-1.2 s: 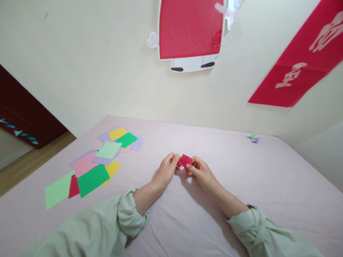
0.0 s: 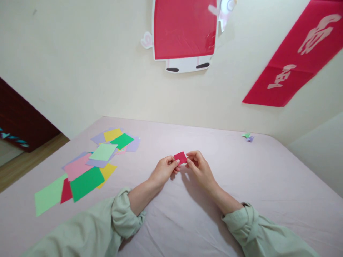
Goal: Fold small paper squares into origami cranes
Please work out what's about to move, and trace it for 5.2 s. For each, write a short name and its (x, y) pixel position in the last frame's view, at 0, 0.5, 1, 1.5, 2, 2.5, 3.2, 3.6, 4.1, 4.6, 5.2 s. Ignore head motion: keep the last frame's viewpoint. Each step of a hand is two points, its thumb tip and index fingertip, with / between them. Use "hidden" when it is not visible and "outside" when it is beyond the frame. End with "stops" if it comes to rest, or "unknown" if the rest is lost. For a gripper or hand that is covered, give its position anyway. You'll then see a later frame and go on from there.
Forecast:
left hand: (182, 160)/(180, 165) (184, 164)/(180, 167) (185, 166)/(181, 170) (185, 166)/(181, 170) (186, 167)/(183, 171) (186, 167)/(182, 172) (187, 166)/(185, 168) (187, 167)/(184, 169) (187, 168)/(185, 171) (186, 168)/(184, 171) (180, 164)/(185, 164)
right hand: (188, 160)/(187, 157) (187, 162)/(185, 162) (187, 160)/(190, 163) (187, 160)/(190, 163) (187, 161)/(189, 163) (187, 160)/(190, 162) (185, 162)/(188, 168) (188, 159)/(188, 168) (186, 159)/(188, 167) (184, 162)/(186, 166) (185, 163)/(189, 166)

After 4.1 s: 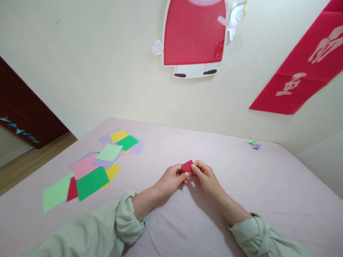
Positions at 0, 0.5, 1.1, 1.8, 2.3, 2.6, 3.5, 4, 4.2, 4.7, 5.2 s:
left hand: (192, 174)/(189, 176) (190, 174)/(188, 176) (184, 169)/(189, 169) (186, 169)/(187, 170) (184, 169)/(182, 170) (185, 168)/(183, 169) (183, 167)/(181, 169) (183, 166)/(181, 165) (185, 164)/(183, 162) (189, 167)/(185, 171) (187, 167)/(184, 172)
right hand: (191, 164)/(192, 173) (189, 167)/(190, 171) (189, 168)/(193, 171) (188, 169)/(190, 173) (186, 170)/(189, 175) (186, 169)/(189, 175) (185, 171)/(188, 177) (186, 170)/(190, 177) (186, 170)/(191, 177) (184, 172)/(189, 180) (185, 171)/(187, 178)

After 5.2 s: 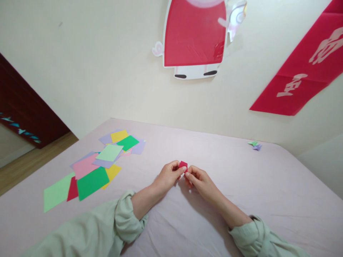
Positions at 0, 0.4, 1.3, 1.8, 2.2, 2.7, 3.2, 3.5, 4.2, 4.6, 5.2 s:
folded red origami paper: (183, 166) (185, 166) (187, 164) (189, 169) (189, 171) (189, 174) (189, 173) (190, 172) (191, 171) (187, 165) (189, 168)
right hand: (185, 172)/(187, 179) (186, 172)/(191, 180) (187, 169)/(191, 180) (187, 169)/(189, 172) (188, 169)/(190, 173) (186, 171)/(189, 175) (187, 169)/(190, 173) (188, 169)/(191, 172) (190, 167)/(193, 170) (191, 166)/(193, 165) (190, 167)/(192, 174)

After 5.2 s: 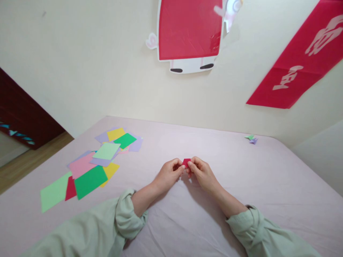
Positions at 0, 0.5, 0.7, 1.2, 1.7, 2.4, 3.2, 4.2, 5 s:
left hand: (186, 167)/(184, 171) (187, 167)/(182, 173) (187, 167)/(182, 175) (186, 169)/(182, 174) (187, 168)/(182, 177) (184, 166)/(184, 167) (184, 164)/(182, 169) stops

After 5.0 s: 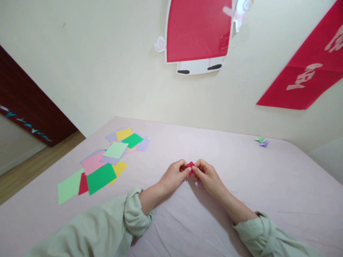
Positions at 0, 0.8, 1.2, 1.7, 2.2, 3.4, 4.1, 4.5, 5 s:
left hand: (192, 168)/(189, 172) (194, 171)/(189, 178) (189, 165)/(190, 168) (188, 166)/(187, 162) (187, 167)/(189, 163) (191, 167)/(190, 166) stops
right hand: (192, 165)/(194, 172) (194, 162)/(196, 170) (195, 162)/(197, 169) (195, 164)/(193, 162) (195, 167)/(191, 165) (194, 166)/(194, 167) stops

